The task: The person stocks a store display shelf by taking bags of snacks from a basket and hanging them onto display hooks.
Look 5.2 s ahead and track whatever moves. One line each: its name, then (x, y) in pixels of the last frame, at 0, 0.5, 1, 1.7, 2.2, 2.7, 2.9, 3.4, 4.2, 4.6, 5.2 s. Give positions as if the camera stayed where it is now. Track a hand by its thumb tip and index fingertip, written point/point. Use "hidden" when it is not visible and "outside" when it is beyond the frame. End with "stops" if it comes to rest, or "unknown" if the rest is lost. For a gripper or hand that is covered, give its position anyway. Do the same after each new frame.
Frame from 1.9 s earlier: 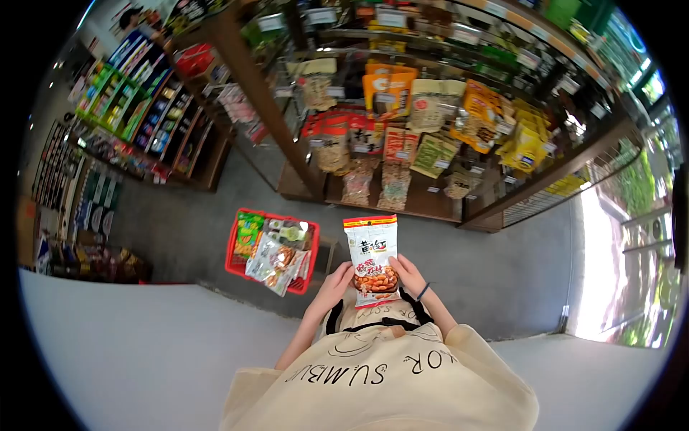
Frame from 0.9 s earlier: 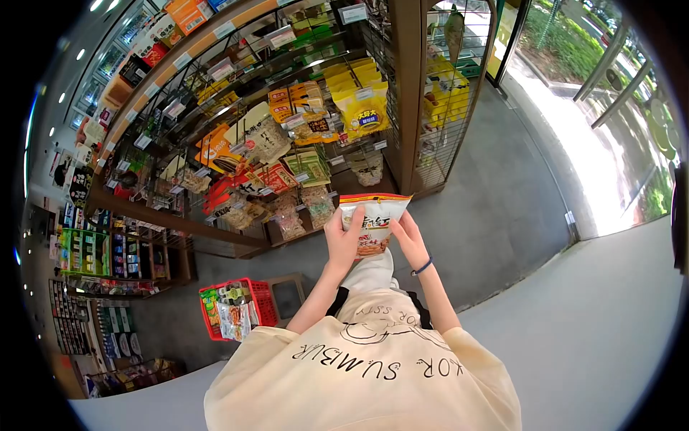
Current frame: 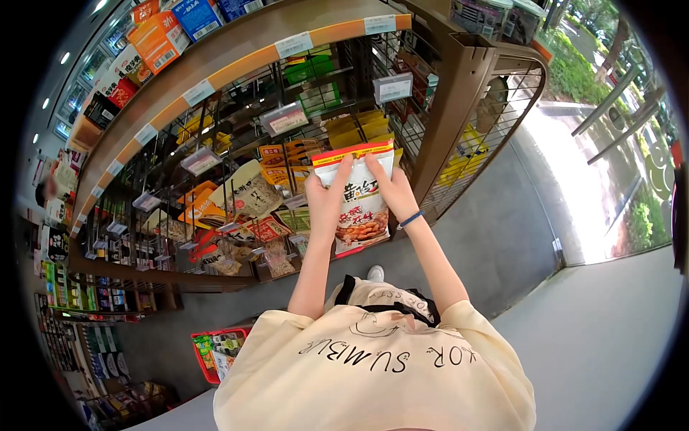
white and red peanut bag: (360, 197) (371, 138) (380, 123) (381, 116) (369, 92) (359, 86) (355, 87) (350, 88) stops
left hand: (345, 160)/(346, 160) (369, 109)/(368, 108) (375, 94)/(376, 86) (371, 80)/(358, 73) (359, 63)/(349, 62) (340, 58)/(337, 55) (339, 57)/(331, 55) (352, 87)/(339, 82) (411, 251)/(404, 246) (408, 292)/(392, 283) (355, 398)/(346, 398)
right hand: (368, 161)/(363, 171) (385, 113)/(382, 118) (396, 104)/(392, 104) (385, 91)/(380, 94) (373, 65)/(371, 71) (360, 52)/(365, 56) (358, 53)/(366, 54) (361, 69)/(371, 63) (387, 178)/(381, 175) (402, 270)/(396, 261) (378, 306)/(381, 305)

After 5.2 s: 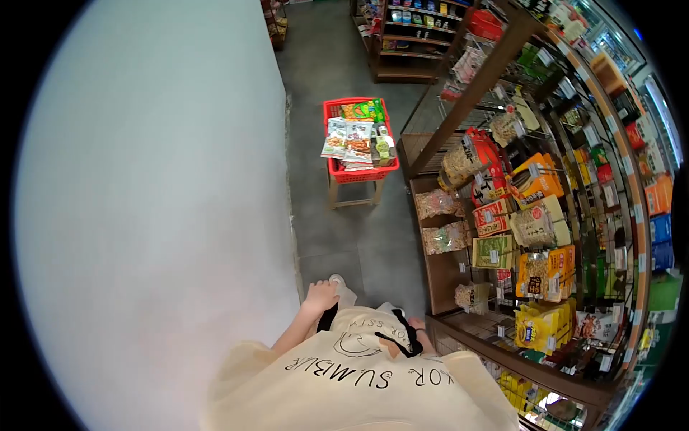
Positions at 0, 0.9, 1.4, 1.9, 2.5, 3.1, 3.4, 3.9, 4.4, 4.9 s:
white and red peanut bag: (357, 141) (357, 141) (357, 141) (358, 138) (358, 143) (361, 137) (362, 146) (388, 173) (458, 271) (492, 354)
left hand: (339, 297)/(336, 285) (316, 229)/(320, 221) (359, 170)/(357, 163) (348, 139)/(341, 135) (349, 127)/(345, 125) (351, 123)/(351, 127) (349, 130)/(350, 134) (380, 154)/(384, 156) (464, 257)/(467, 258) (511, 344)/(511, 344)
right hand: (412, 316)/(409, 319) (376, 207)/(375, 209) (399, 188)/(398, 191) (378, 145)/(376, 144) (370, 130)/(371, 134) (374, 127)/(375, 131) (376, 139)/(376, 143) (407, 177)/(413, 171) (466, 289)/(472, 284) (501, 366)/(506, 367)

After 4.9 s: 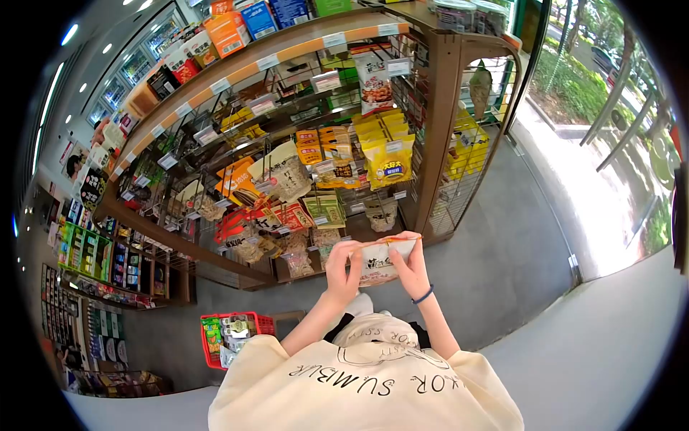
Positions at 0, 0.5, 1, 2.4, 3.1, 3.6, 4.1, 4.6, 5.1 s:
white and red peanut bag: (380, 261) (397, 204) (397, 139) (395, 89) (391, 90) (384, 81) stops
left hand: (357, 253)/(360, 249) (379, 187)/(380, 180) (387, 114)/(386, 114) (387, 68)/(385, 73) (388, 95)/(357, 80) (382, 81)/(359, 69) (381, 77)/(356, 65) (379, 81)/(352, 70) (376, 96)/(362, 89)
right hand: (392, 251)/(397, 239) (414, 182)/(419, 180) (407, 114)/(410, 113) (403, 80)/(406, 76) (393, 74)/(393, 68) (389, 60)/(391, 61) (387, 56)/(394, 58) (388, 71)/(392, 75) (380, 103)/(398, 88)

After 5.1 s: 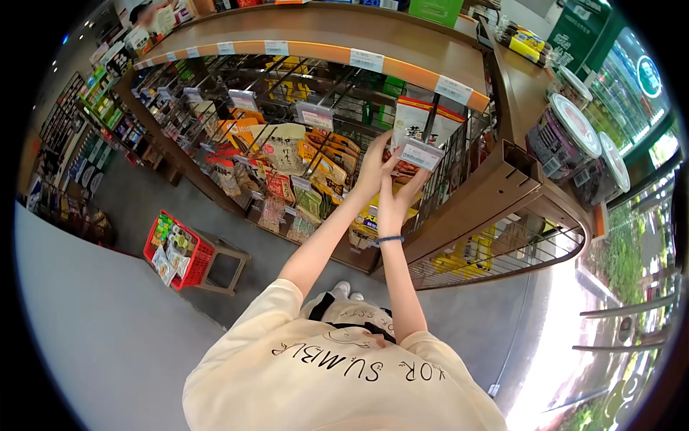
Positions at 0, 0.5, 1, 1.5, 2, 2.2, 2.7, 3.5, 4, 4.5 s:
left hand: (401, 151)/(394, 130) (314, 293)/(312, 287) (272, 355)/(273, 356) (246, 370)/(249, 371) (241, 370)/(246, 372) (226, 358)/(231, 360) (169, 297)/(173, 298) (165, 280)/(162, 279) (157, 267)/(156, 271) (161, 266)/(162, 271)
right hand: (389, 169)/(429, 162) (322, 255)/(323, 247) (319, 313)/(323, 307) (302, 300)/(304, 302) (245, 293)/(247, 293) (239, 281)/(242, 281) (199, 256)/(199, 256) (182, 271)/(185, 272) (169, 261)/(176, 254) (165, 262)/(175, 261)

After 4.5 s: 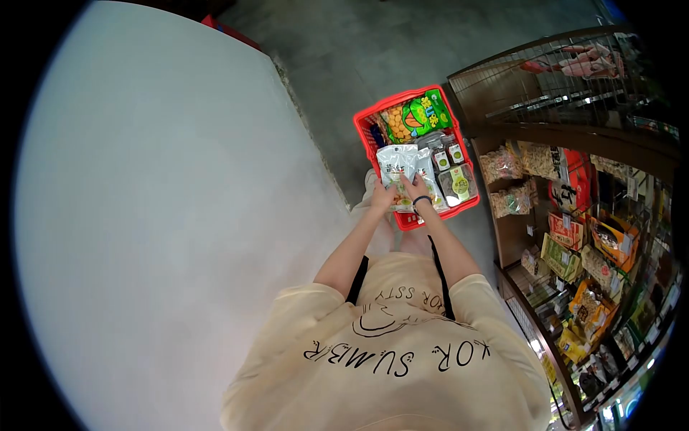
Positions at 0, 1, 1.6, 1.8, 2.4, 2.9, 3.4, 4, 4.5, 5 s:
pale blue and green peanut bag: (398, 176) (459, 247) (495, 348) (497, 366) (498, 397) (537, 398) (578, 381) (586, 380) (593, 384) (597, 377)
left hand: (394, 183)/(381, 179) (454, 256)/(458, 231) (491, 351)/(492, 341) (492, 368)/(495, 360) (493, 400)/(508, 387) (548, 402)/(558, 392) (587, 384)/(588, 379) (593, 383)/(594, 380) (600, 388)/(607, 383) (606, 380)/(608, 375)
right hand: (400, 175)/(407, 173) (474, 252)/(471, 256) (502, 363)/(496, 358) (500, 379)/(496, 374) (507, 405)/(510, 398) (544, 400)/(546, 394) (583, 385)/(584, 379) (591, 384)/(593, 379) (598, 386)/(601, 380) (602, 383)/(604, 378)

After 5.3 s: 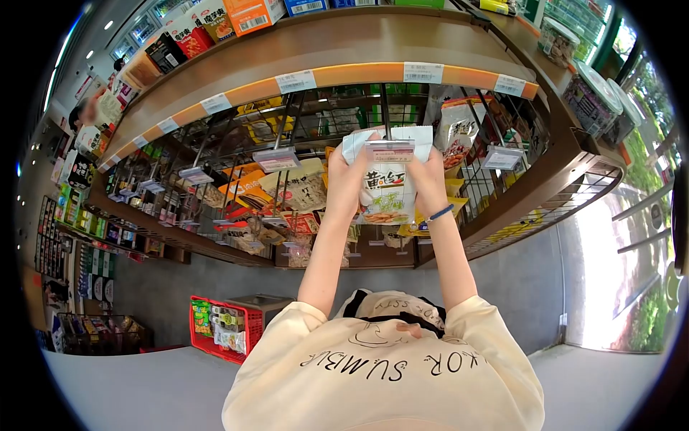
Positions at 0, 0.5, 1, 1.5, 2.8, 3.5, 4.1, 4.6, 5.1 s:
pale blue and green peanut bag: (386, 177) (391, 149) (383, 123) (380, 115) (379, 121) (379, 121) (379, 121) (379, 121) hidden
left hand: (374, 141)/(377, 132) (370, 123)/(369, 120) (366, 97)/(367, 93) (367, 91)/(373, 94) (360, 357)/(351, 353) (309, 386)/(303, 382) (297, 405)/(292, 402) (264, 399)/(260, 392) (229, 363)/(228, 360)
right hand: (401, 146)/(398, 144) (395, 115)/(397, 112) (391, 94)/(394, 90) (390, 90)/(395, 86) (408, 313)/(407, 308) (367, 327)/(370, 326) (304, 342)/(305, 342) (273, 347)/(275, 344) (232, 342)/(231, 335)

